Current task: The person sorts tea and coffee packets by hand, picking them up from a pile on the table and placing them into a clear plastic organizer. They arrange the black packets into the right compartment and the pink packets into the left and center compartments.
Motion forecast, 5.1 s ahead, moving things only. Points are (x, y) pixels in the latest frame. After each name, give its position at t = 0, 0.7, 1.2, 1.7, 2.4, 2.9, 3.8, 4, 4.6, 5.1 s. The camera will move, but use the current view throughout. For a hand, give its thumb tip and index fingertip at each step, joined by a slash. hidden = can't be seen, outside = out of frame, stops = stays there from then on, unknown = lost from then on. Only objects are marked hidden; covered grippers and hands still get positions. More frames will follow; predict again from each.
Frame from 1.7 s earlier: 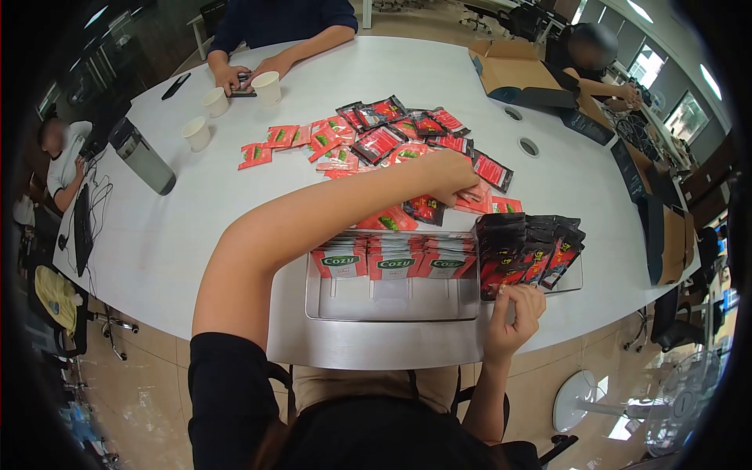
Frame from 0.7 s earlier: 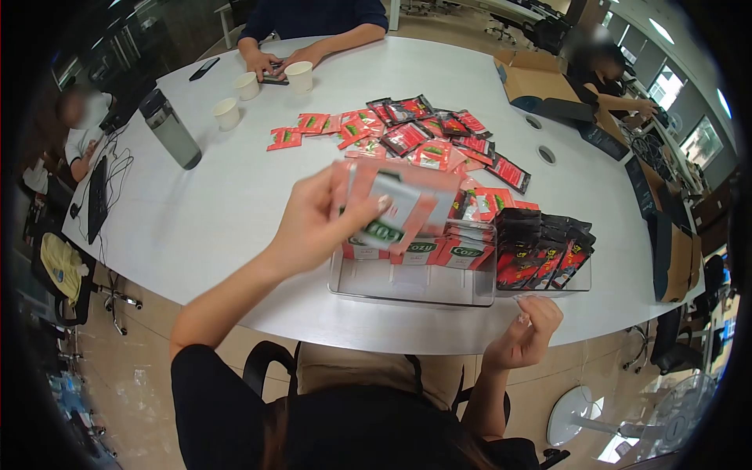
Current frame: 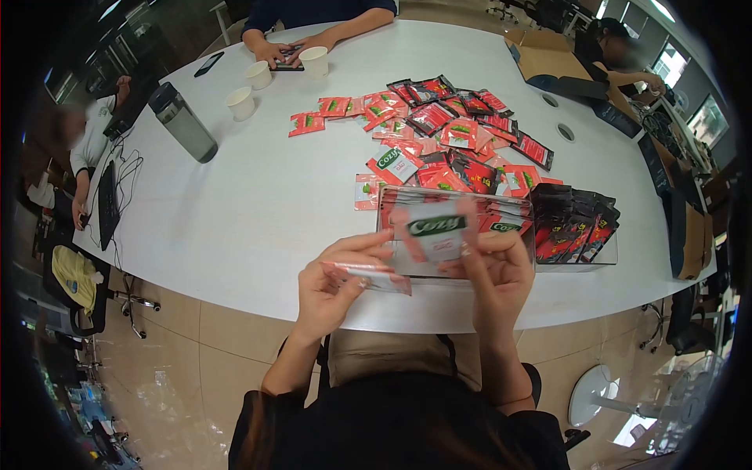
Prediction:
pink Cozy tea packet: (435, 233) (419, 232) (409, 228) stops
pink Cozy tea packet: (368, 277) (331, 267) (334, 260) (343, 266) (417, 235) (457, 231) stops
pink Cozy tea packet: hidden hidden hidden (303, 265) (340, 281) (333, 264) (345, 260) (353, 275) (492, 239) (501, 236)
left hand: (371, 278)/(376, 260) (315, 260)/(321, 251) (308, 251)/(314, 254) (323, 259)/(318, 256) (358, 283)/(336, 256) (345, 268)/(304, 237) (340, 271)/(301, 242) (338, 276)/(306, 262) (349, 278)/(342, 269) (356, 268)/(355, 259)
right hand: (467, 248)/(475, 243) (444, 238)/(450, 226) (422, 224)/(400, 179) (408, 231)/(390, 176) (448, 245)/(454, 223) (459, 244)/(454, 222) (452, 236)/(444, 168) (410, 278)/(393, 221) (490, 244)/(489, 226) (504, 242)/(507, 211)

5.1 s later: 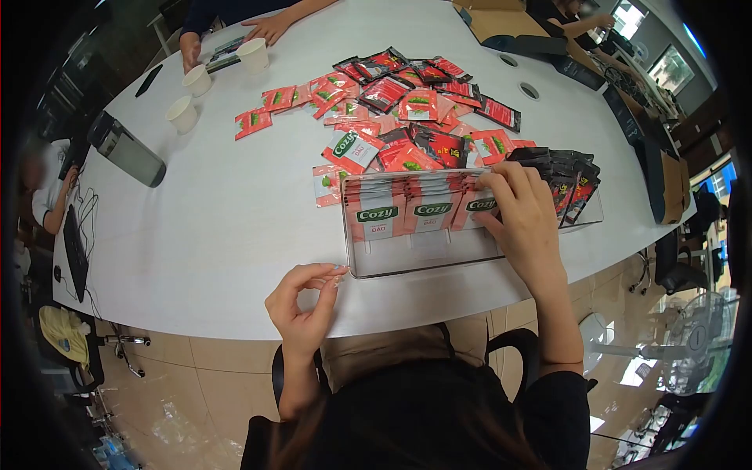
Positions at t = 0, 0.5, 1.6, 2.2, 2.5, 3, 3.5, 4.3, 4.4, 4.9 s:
black and red coffee packet: hidden hidden hidden hidden hidden hidden hidden (297, 54) (264, 132) (468, 281)
left hand: (329, 275)/(325, 266) (329, 277)/(328, 268) (388, 92)/(397, 72) (377, 78)/(385, 55) (375, 78)/(378, 57) (369, 73)/(372, 60) (370, 76)/(373, 65) (299, 95)/(289, 78) (263, 181)/(240, 151) (449, 310)/(444, 282)
right hand: (485, 218)/(485, 185) (487, 214)/(494, 180) (503, 278)/(508, 268) (509, 282)/(511, 275) (508, 281)/(510, 274) (507, 281)/(508, 275) (508, 280)/(512, 275) (506, 279)/(516, 274) (501, 287)/(516, 281) (481, 309)/(523, 274)

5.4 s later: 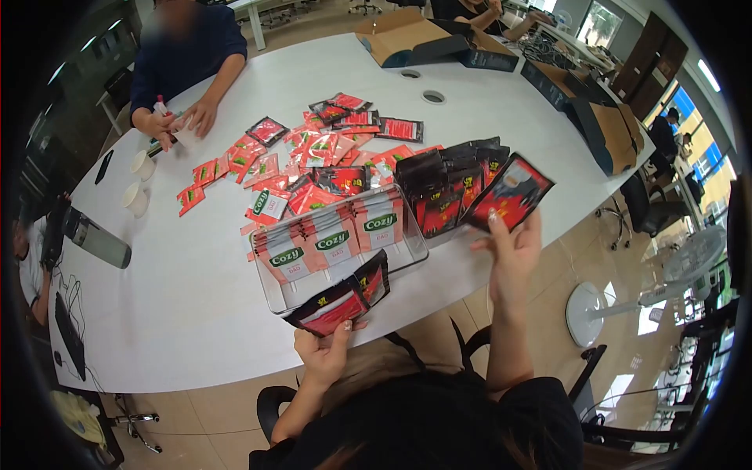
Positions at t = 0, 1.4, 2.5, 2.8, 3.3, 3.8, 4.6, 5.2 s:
black and red coffee packet: (509, 194) (471, 196) (458, 193) (454, 194) (454, 194) hidden hidden hidden
black and red coffee packet: (371, 280) (371, 276) (370, 270) (386, 282) (501, 163) (473, 192) (464, 189) (441, 191)
black and red coffee packet: (328, 310) (326, 305) (330, 289) (354, 305) (332, 301) (340, 299) (346, 288) (368, 320)
left hand: (342, 320)/(344, 310) (341, 316)/(341, 302) (341, 310)/(341, 293) (355, 319)/(359, 308) (342, 313)/(344, 286) (348, 309)/(356, 293) (352, 309)/(354, 292) (379, 343)/(364, 308)
right hand: (494, 213)/(508, 188) (473, 208)/(440, 139) (470, 178)/(444, 138) (395, 286)/(358, 256) (516, 164)/(516, 146) (478, 209)/(445, 138) (469, 202)/(442, 138) (393, 303)/(360, 305)

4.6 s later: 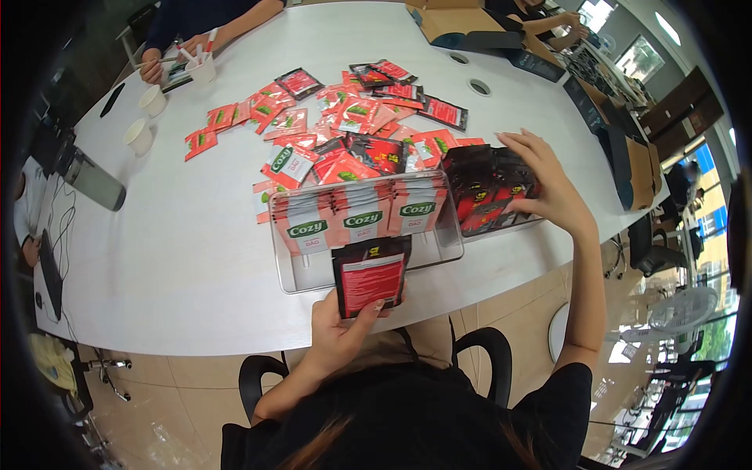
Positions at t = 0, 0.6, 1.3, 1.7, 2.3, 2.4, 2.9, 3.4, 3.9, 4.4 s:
black and red coffee packet: (371, 276) (395, 318) (419, 335) (551, 198) (516, 200) (516, 202) (508, 198) (504, 195) (526, 197) (543, 189)
left hand: (375, 300)/(379, 281) (398, 341)/(389, 302) (390, 323)/(394, 304) outside/(310, 452) outside (385, 387)/(391, 370) (395, 311)/(417, 290) (399, 310)/(418, 290) (399, 313)/(419, 290) (393, 316)/(400, 305)
right hand: (511, 208)/(504, 137) (431, 307)/(401, 307) (454, 311)/(436, 300) (581, 205)/(583, 196) (526, 204)/(532, 193) (524, 208)/(529, 193) (511, 223)/(491, 135) (511, 217)/(492, 144) (529, 202)/(528, 145) (390, 305)/(395, 271)

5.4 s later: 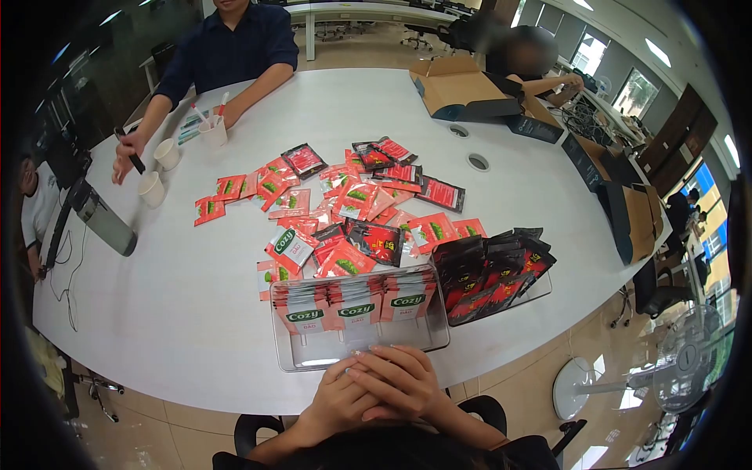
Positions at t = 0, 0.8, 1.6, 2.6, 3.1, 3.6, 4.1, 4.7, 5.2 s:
pink Cozy tea packet: hidden hidden hidden hidden (260, 178) (228, 333) (264, 343) (261, 344) (263, 351)
pink Cozy tea packet: hidden hidden hidden hidden hidden (190, 307) (224, 322) (221, 324) (227, 337)
left hand: (381, 397)/(384, 384) (247, 317)/(259, 294) (223, 205)/(228, 178) (275, 194)/(277, 170) (255, 196)/(256, 173) (216, 352)/(209, 331) (253, 363)/(244, 343) (250, 363)/(243, 344) (255, 372)/(248, 357)
right hand: (357, 410)/(354, 372) (383, 402)/(377, 356) (376, 389)/(378, 353) (376, 381)/(379, 359) (384, 377)/(389, 358) unknown

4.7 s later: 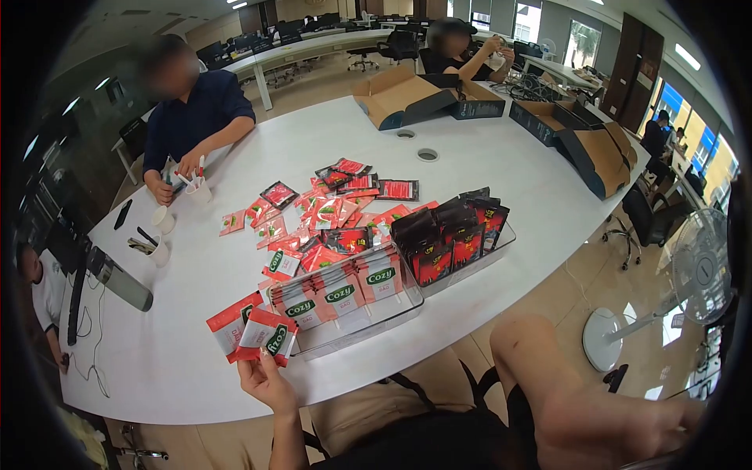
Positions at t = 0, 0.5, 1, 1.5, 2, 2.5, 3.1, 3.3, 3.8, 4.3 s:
pink Cozy tea packet: (268, 336) (272, 346) (305, 356) (326, 302) (332, 288) (319, 292) (294, 317) (293, 314) stops
pink Cozy tea packet: hidden hidden hidden (276, 354) (260, 352) (260, 352) (262, 352) (262, 351) (267, 351) (296, 329)
pink Cozy tea packet: (233, 323) (240, 337) (296, 357) (252, 344) (233, 341) (236, 340) (240, 339) (240, 337) (243, 343) (256, 356)
left hand: (261, 352)/(253, 337) (268, 364)/(260, 352) (304, 371)/(290, 360) (263, 363)/(251, 356) (251, 363)/(239, 352) (253, 363)/(238, 350) (255, 363)/(238, 346) (255, 362)/(238, 346) (258, 363)/(239, 347) (262, 365)/(240, 350)

